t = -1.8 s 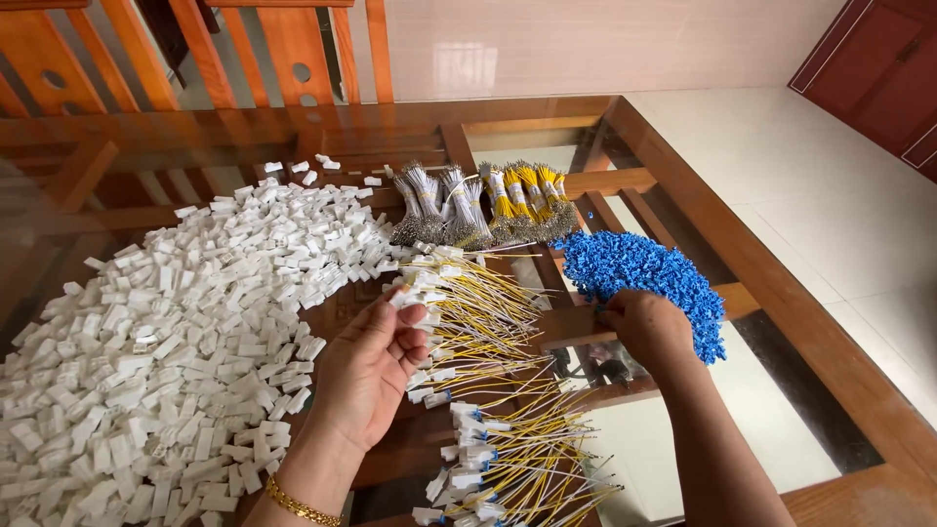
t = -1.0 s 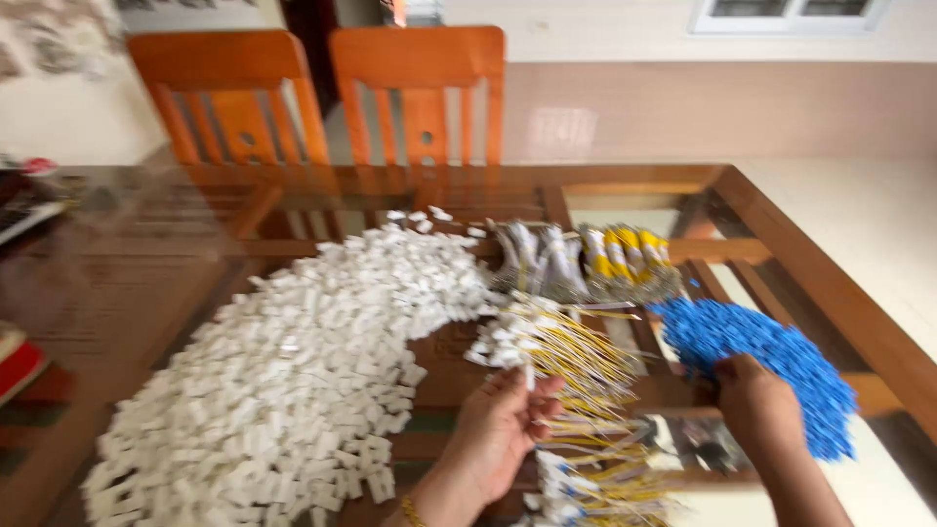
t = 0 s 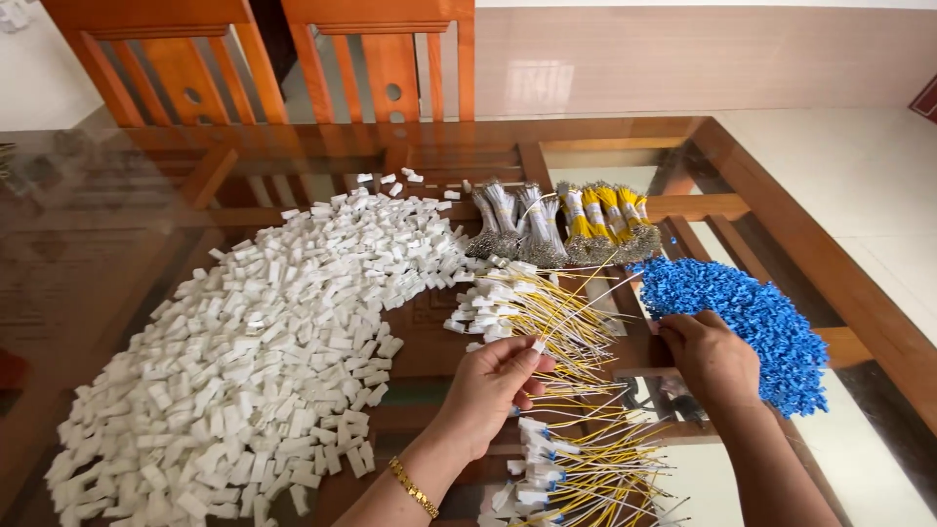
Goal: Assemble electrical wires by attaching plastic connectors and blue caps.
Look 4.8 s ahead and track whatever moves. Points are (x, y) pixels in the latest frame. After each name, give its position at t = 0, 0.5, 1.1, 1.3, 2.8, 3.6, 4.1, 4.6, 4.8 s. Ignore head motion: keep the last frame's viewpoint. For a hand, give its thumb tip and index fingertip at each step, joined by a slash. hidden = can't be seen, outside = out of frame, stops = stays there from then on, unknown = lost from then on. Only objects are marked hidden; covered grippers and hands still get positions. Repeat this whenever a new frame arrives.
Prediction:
white connector with yellow and white wires: (537, 347) (533, 345) (539, 349) (538, 355) (551, 397) (505, 406) (520, 419) stops
small blue cap: hidden hidden hidden hidden (557, 402) (517, 404) (533, 421) stops
left hand: (534, 357)/(546, 346) (529, 359)/(537, 346) (535, 359)/(545, 354) (537, 366)/(546, 358) (547, 407)/(551, 411) (496, 417)/(497, 394) (516, 431)/(511, 424) (500, 404)/(491, 384) (483, 374)/(476, 363)
right hand: (667, 331)/(667, 324) (680, 332)/(674, 327) (670, 329)/(667, 324) (684, 328)/(689, 317) (659, 314)/(660, 293) (675, 315)/(686, 316) (649, 312)/(649, 299) stops

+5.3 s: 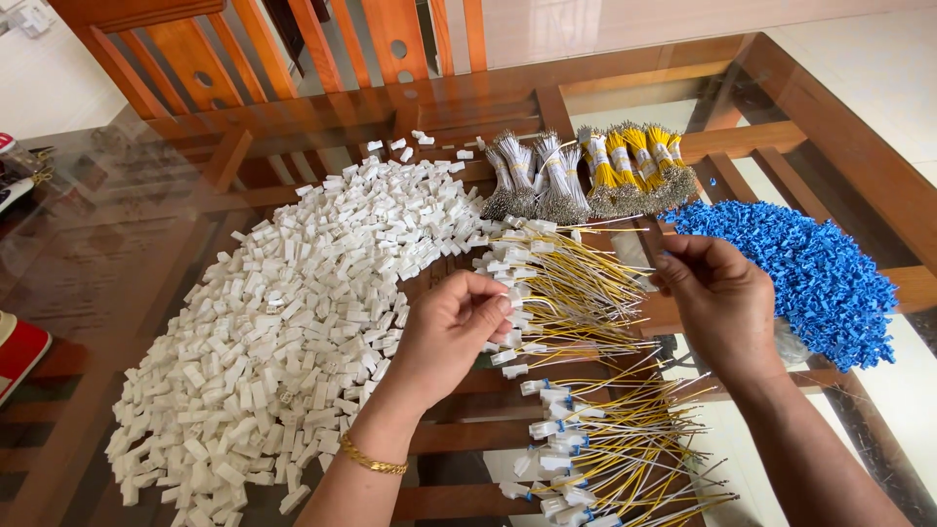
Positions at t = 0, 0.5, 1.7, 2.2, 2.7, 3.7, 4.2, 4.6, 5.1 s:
white connector with yellow and white wires: (508, 300) (513, 287) (547, 313) (583, 381) (582, 375) (575, 394) (534, 385) stops
small blue cap: (662, 255) (671, 255) (554, 313) hidden hidden hidden (548, 382) stops
left hand: (505, 310)/(507, 301) (512, 304)/(511, 274) (552, 332)/(554, 307) (584, 391)/(592, 390) (584, 383)/(590, 387) (599, 473)/(581, 429) (511, 380)/(517, 360) (505, 345)/(497, 345) (467, 247)/(489, 230)
right hand: (662, 266)/(664, 251) (672, 269)/(681, 268) (558, 335)/(547, 302) (715, 277)/(710, 269) (687, 372)/(715, 385) (677, 285)/(696, 291) (715, 266)/(711, 272) (687, 279)/(686, 272) (686, 273)/(679, 265)

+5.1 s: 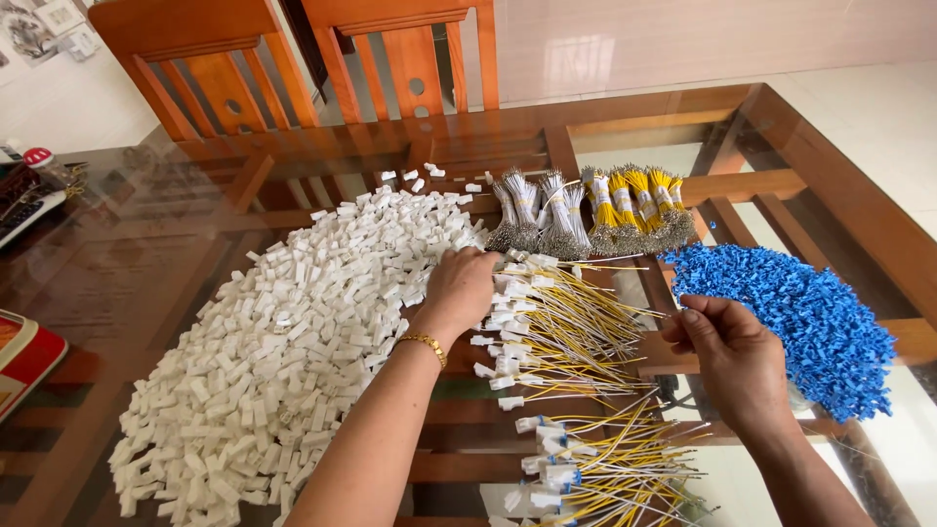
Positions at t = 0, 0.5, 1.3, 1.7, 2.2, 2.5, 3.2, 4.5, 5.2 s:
white connector with yellow and white wires: (498, 262) (465, 227) (595, 352) (587, 347) (563, 339) (578, 448) (524, 428) hidden hidden
white connector with yellow and white wires: hidden hidden hidden hidden hidden hidden (522, 276) (577, 369) (552, 364)
small blue cap: hidden hidden (606, 344) (592, 338) (574, 337) (595, 451) (537, 424) hidden hidden
small blue cap: hidden hidden hidden hidden hidden hidden hidden (588, 362) (557, 359)
left hand: (475, 279)/(497, 262) (463, 236)/(469, 220) (605, 379)/(606, 351) (591, 370)/(590, 340) (578, 358)/(582, 333) (589, 463)/(595, 447) (521, 288)/(517, 287) (585, 399)/(584, 373) (558, 385)/(560, 363)
right hand: (689, 316)/(683, 307) (678, 327)/(677, 315) (614, 362)/(608, 346) (604, 369)/(594, 336) (631, 365)/(610, 330) (736, 322)/(752, 326) (742, 312)/(753, 316) (597, 375)/(589, 363) (575, 400)/(554, 355)

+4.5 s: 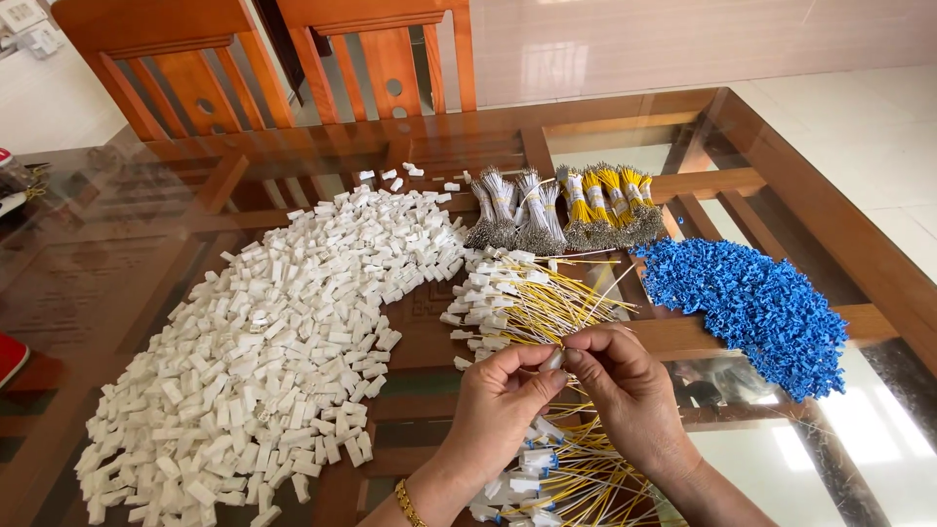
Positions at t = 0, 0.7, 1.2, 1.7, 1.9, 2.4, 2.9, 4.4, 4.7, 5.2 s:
white connector with yellow and white wires: (553, 359) (529, 354) (547, 427) (506, 415) (506, 415) (506, 415) hidden hidden hidden hidden
white connector with yellow and white wires: hidden hidden hidden hidden (542, 274) (519, 301) (527, 347) (542, 359) (528, 350) (550, 411)
small blue cap: (564, 348) (535, 347) (565, 431) hidden hidden hidden hidden hidden hidden hidden
small blue cap: hidden hidden hidden hidden hidden hidden hidden (546, 353) (552, 373) (563, 409)
left hand: (562, 383)/(560, 359) (536, 371)/(538, 351) (544, 461)/(544, 436) (522, 274)/(529, 267) (542, 282)/(542, 278) (539, 301)/(531, 298) (529, 363)/(527, 351) (542, 381)/(545, 357) (533, 367)/(538, 349) (558, 436)/(556, 404)
right hand: (573, 360)/(565, 350) (552, 386)/(532, 342) (695, 314)/(692, 305) (693, 307)/(700, 310) (689, 301)/(692, 285) (612, 322)/(610, 312) (587, 357)/(579, 348) (552, 374)/(535, 353) (548, 375)/(526, 341) (662, 301)/(675, 316)

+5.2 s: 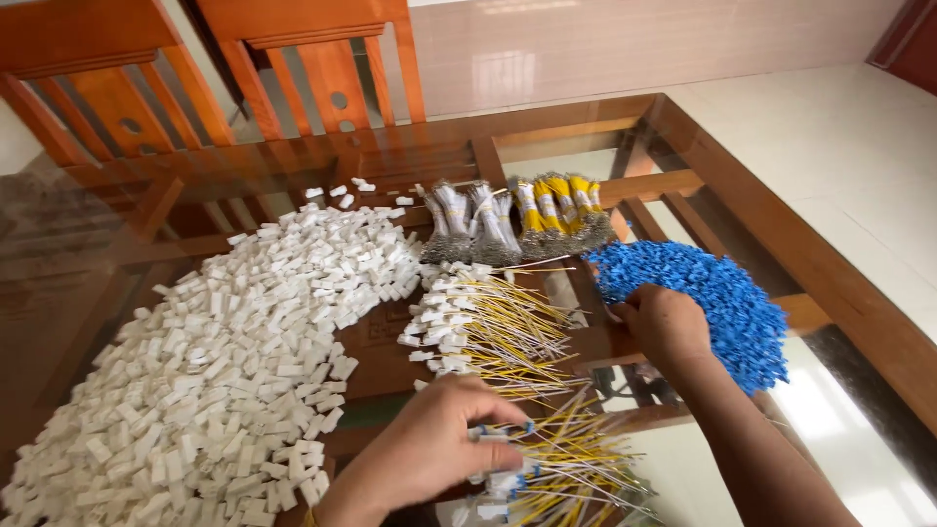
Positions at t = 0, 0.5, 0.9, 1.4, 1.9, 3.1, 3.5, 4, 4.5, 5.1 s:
white connector with yellow and white wires: hidden hidden hidden (474, 274) (456, 324) (506, 366) (513, 442) (497, 438) stops
white connector with yellow and white wires: hidden hidden hidden hidden hidden hidden hidden hidden (478, 276) (475, 295)
small blue cap: hidden hidden hidden hidden (603, 300) (511, 360) (525, 443) (515, 439) (505, 435) (505, 435)
left hand: (519, 464)/(516, 429) (460, 276)/(465, 269) (483, 278)/(485, 276) (475, 267)/(477, 268) (465, 340)/(470, 328) (501, 388)/(508, 366) (511, 464)/(520, 447) (417, 279)/(427, 273) (478, 269)/(476, 277) (475, 302)/(493, 285)
right hand: (618, 307)/(631, 321) (619, 313)/(640, 320) (624, 314)/(628, 299) (628, 315)/(634, 312) (612, 306)/(620, 309) (513, 390)/(500, 367) (621, 333)/(620, 326) (611, 334)/(617, 336) (606, 321)/(605, 309) (568, 348)/(563, 336)

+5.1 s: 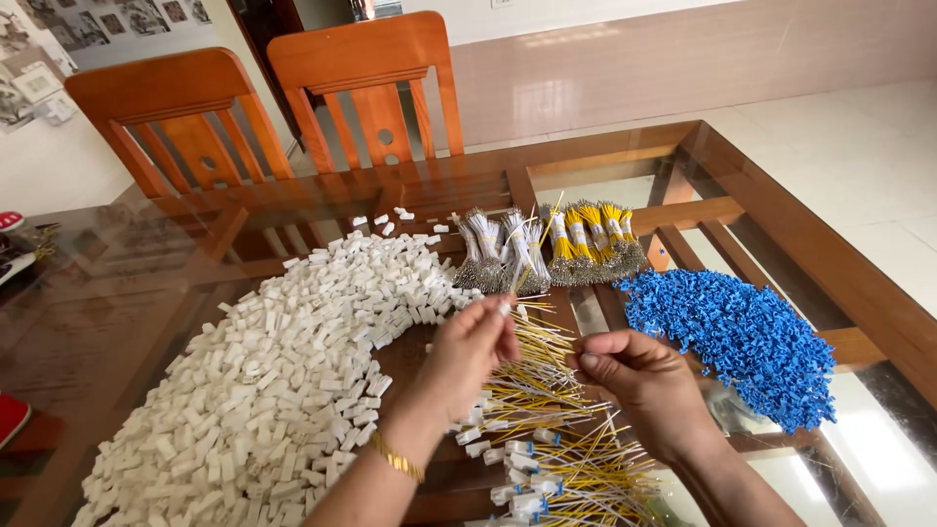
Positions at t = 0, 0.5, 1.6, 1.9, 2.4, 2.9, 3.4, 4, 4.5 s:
white connector with yellow and white wires: (504, 307) (546, 383) (547, 390) (541, 388) (528, 378) (515, 446) (515, 446) hidden hidden
white connector with yellow and white wires: hidden hidden hidden hidden hidden hidden (449, 324) (511, 368) (517, 371)
small blue cap: hidden (552, 376) (547, 384) (543, 386) (532, 375) hidden hidden hidden hidden
small blue cap: hidden hidden hidden hidden hidden hidden (646, 307) (529, 361) (522, 363)
left hand: (502, 313)/(520, 297) (539, 396)/(558, 388) (542, 407)/(548, 392) (535, 401)/(547, 386) (522, 386)/(535, 372) (499, 410)/(509, 400) (448, 331)/(451, 330) (515, 386)/(516, 372) (514, 389)/(521, 373)
right hand: (593, 360)/(588, 349) (559, 387)/(549, 371) (561, 389)/(548, 382) (553, 400)/(541, 379) (577, 378)/(559, 352) (646, 334)/(660, 345) (653, 313)/(659, 310) (542, 372)/(532, 359) (527, 388)/(516, 361)

